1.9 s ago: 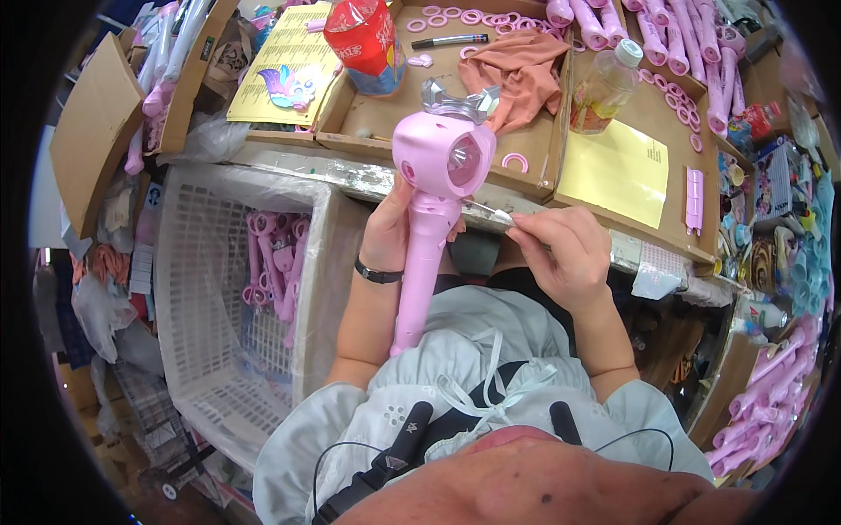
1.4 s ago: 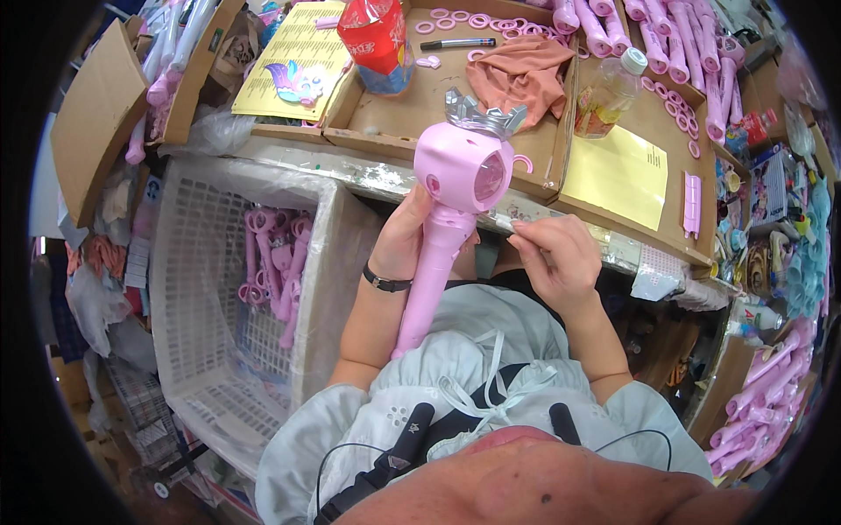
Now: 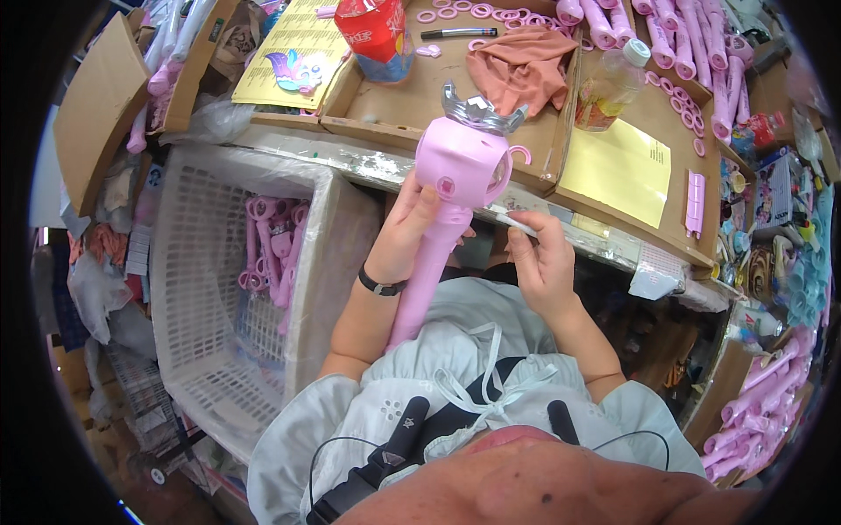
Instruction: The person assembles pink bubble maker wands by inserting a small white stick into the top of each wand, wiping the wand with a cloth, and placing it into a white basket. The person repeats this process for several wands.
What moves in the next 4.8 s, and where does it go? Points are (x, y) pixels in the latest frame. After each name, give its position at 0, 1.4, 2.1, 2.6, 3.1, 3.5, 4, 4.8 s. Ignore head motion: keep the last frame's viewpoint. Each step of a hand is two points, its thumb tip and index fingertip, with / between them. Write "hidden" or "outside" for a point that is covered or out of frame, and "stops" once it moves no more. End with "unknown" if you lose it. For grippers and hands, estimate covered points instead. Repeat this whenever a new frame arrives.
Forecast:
pink bubble wand with silver crown: (444, 226) (458, 234) (433, 223) (443, 227) (449, 229) (394, 218) (325, 246) (370, 234)
small white-handled metal tool: (515, 224) (524, 231) (495, 229) (488, 220) (512, 235) (603, 162) (621, 204) (621, 204)
left hand: (429, 187)/(447, 165) (463, 209)/(455, 167) (396, 168)/(458, 165) (419, 190)/(456, 190) (438, 212)/(446, 182) (345, 204)/(396, 174) (276, 297)/(307, 189) (292, 230)/(360, 182)
right hand: (513, 233)/(516, 220) (517, 215)/(512, 223) (507, 244)/(511, 233) (500, 235)/(503, 221) (498, 234)/(495, 227) (610, 167)/(615, 159) (651, 156)/(659, 138) (654, 159)/(661, 145)

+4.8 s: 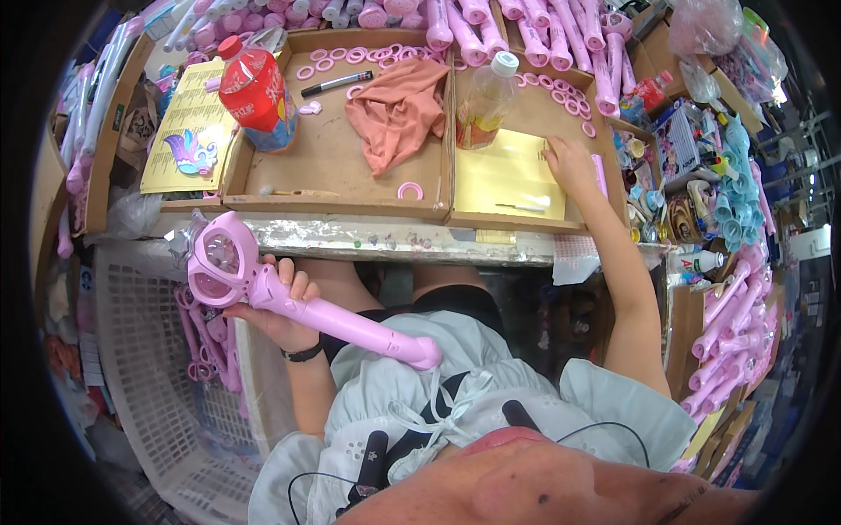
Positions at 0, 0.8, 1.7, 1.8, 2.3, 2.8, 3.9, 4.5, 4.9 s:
right hand: (546, 154)/(550, 139) (548, 152)/(546, 142) (556, 151)/(551, 142) (557, 148)/(552, 142) (554, 143)/(553, 140) (550, 144)/(542, 135) (554, 137)/(548, 138) (551, 133)/(543, 131) (549, 130)/(542, 128)

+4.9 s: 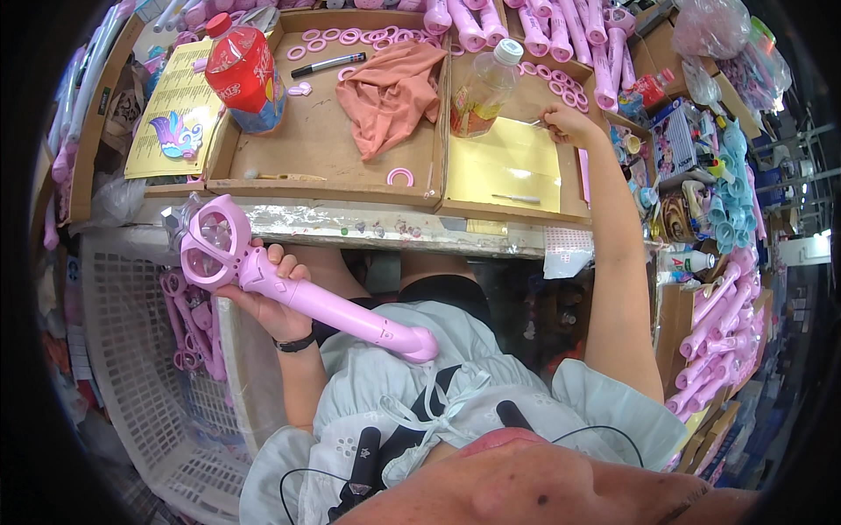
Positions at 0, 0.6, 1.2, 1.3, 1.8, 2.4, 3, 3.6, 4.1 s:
pink bubble wand with silver crown: (289, 290) (290, 291) (287, 292) (281, 294) (291, 280) (288, 274) stops
clear printed label sticker: (539, 126) (542, 123) (557, 104) (561, 99) (520, 127) (470, 168) (465, 183) (462, 166) (465, 145)
left hand: (214, 294)/(255, 241) (217, 294)/(257, 240) (213, 298)/(253, 242) (206, 301)/(246, 244) (207, 310)/(219, 245) (211, 314)/(218, 250) unknown
right hand: (545, 120)/(538, 118) (534, 109)/(535, 117) (554, 102)/(551, 103) (574, 106)/(568, 103) (578, 153)/(545, 137) (551, 182)/(502, 170) (496, 207)/(492, 170) (503, 191)/(487, 159) (499, 196)/(482, 160)

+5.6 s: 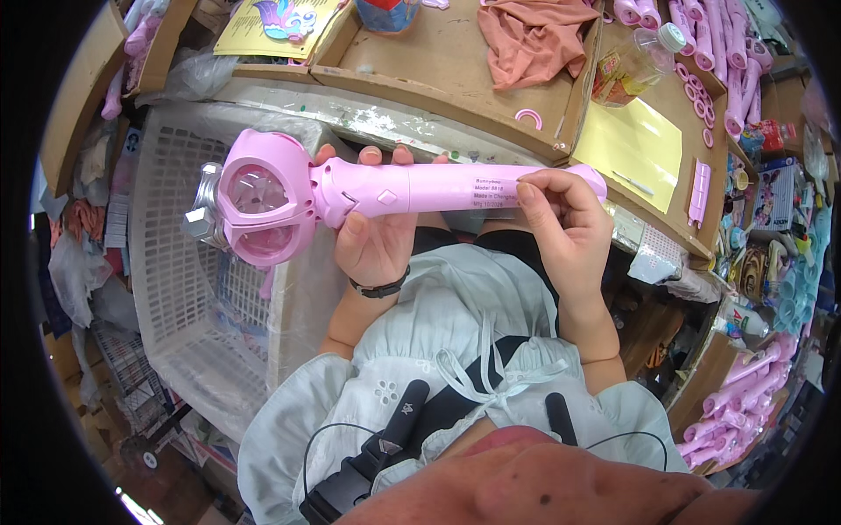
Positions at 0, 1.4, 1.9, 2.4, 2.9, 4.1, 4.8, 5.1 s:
pink bubble wand with silver crown: (381, 190) (338, 195) (470, 42) (414, 101) (461, 85) (421, 121) outside outside
clear printed label sticker: (501, 194) (475, 198) (478, 173) (481, 152) (492, 148) (470, 208) hidden hidden
left hand: (356, 225)/(322, 147) (323, 242)/(291, 123) (488, 93)/(389, 37) (461, 93)/(550, 77) (518, 183)/(485, 109) (448, 132)/(444, 87) (446, 149)/(453, 135) (461, 167)/(465, 149)
right hand: (524, 192)/(524, 183) (546, 204)/(587, 148) (472, 191)/(502, 159) (461, 266)/(454, 229) (468, 236)/(474, 205) (466, 263)/(478, 230) (721, 42)/(705, 36) outside

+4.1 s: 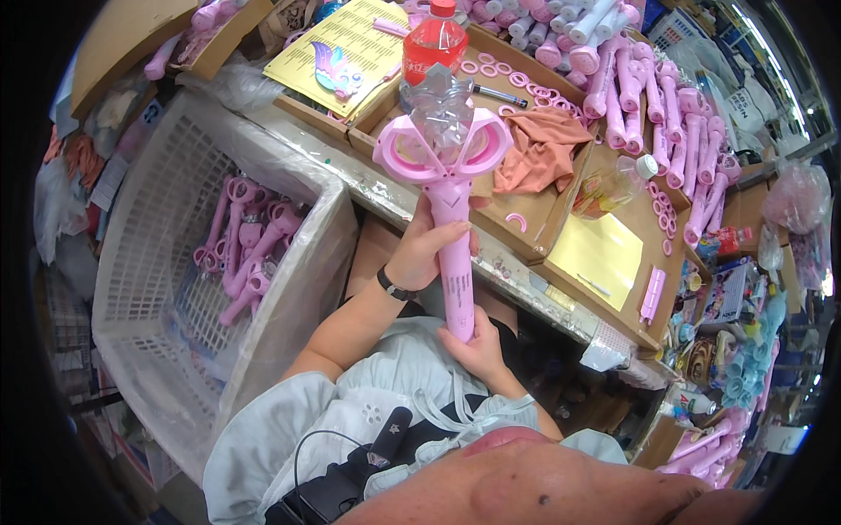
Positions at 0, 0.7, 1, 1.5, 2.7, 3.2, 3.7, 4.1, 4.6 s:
pink bubble wand with silver crown: (451, 210) (697, 101) (656, 85) (654, 112) stops
yellow label backing sheet: (595, 260) (595, 260) (595, 260) (595, 260) (596, 251) (638, 231) (571, 273) (564, 261) (577, 262)
left hand: (458, 221)/(460, 182) (446, 234)/(453, 223) (454, 252)/(460, 237) (512, 298)/(526, 286) (496, 336)/(507, 326) (513, 289)/(525, 263) (521, 267)/(529, 244) (511, 260)/(520, 232) (519, 244)/(516, 177)
right hand: (439, 335)/(454, 309) (688, 168)/(677, 162) (646, 110)/(649, 115) (631, 187)/(642, 160) (644, 252)/(648, 246) (673, 280)/(693, 272) (613, 331)/(619, 320) (604, 317)/(620, 299) (612, 325)/(631, 308)

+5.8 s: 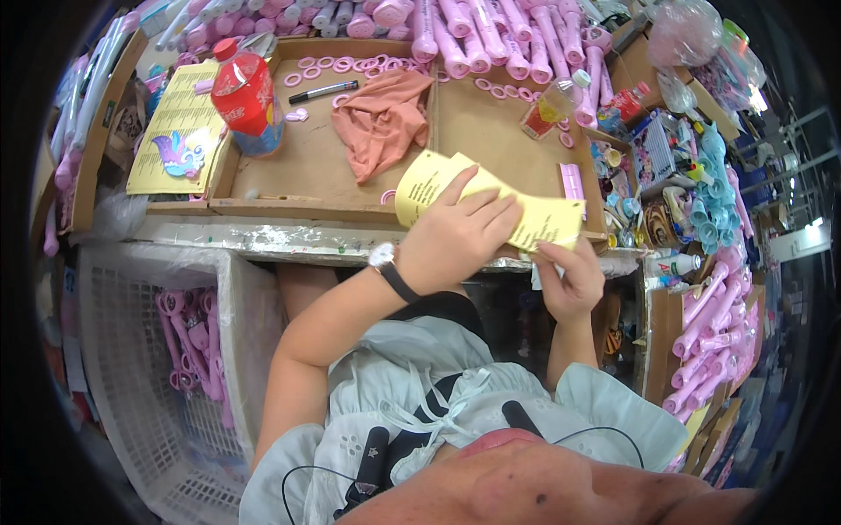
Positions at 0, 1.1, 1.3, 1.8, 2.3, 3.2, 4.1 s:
small white-handled metal tool: (507, 219) (507, 219) (507, 219) (507, 219) (502, 220) (509, 168) (488, 179)
yellow label backing sheet: (497, 201) (520, 226) (514, 225) (544, 144) (505, 135) (514, 165) (491, 169)
left hand: (501, 248)/(514, 217) (462, 226)/(460, 213) (446, 201)/(448, 195) (474, 95)/(481, 90) (482, 222)/(482, 210) (477, 189)/(476, 179) (467, 187)/(464, 183)
right hand: (528, 255)/(532, 244) (587, 207)/(596, 223) (592, 202)/(585, 216) (605, 142)/(602, 127) (553, 112)/(556, 120) (559, 130)/(560, 133) (544, 108)/(575, 108)

